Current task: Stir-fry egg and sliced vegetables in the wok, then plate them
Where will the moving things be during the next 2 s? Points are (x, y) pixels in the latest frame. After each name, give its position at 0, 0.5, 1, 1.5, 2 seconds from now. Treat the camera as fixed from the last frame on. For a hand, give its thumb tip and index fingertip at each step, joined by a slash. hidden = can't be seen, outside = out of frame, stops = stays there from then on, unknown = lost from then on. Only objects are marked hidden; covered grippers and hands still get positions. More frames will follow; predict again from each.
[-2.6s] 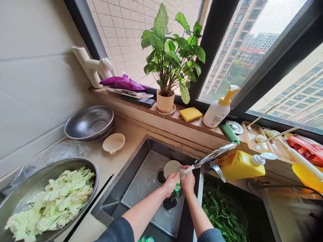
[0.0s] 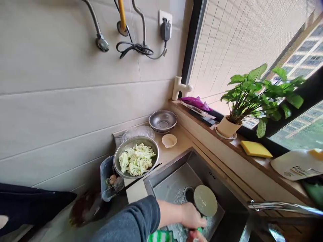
green and white striped cloth: (199, 230) (188, 231) (204, 227) (191, 225) (197, 213)
left hand: (199, 227)/(198, 228) outside/(203, 231) unknown

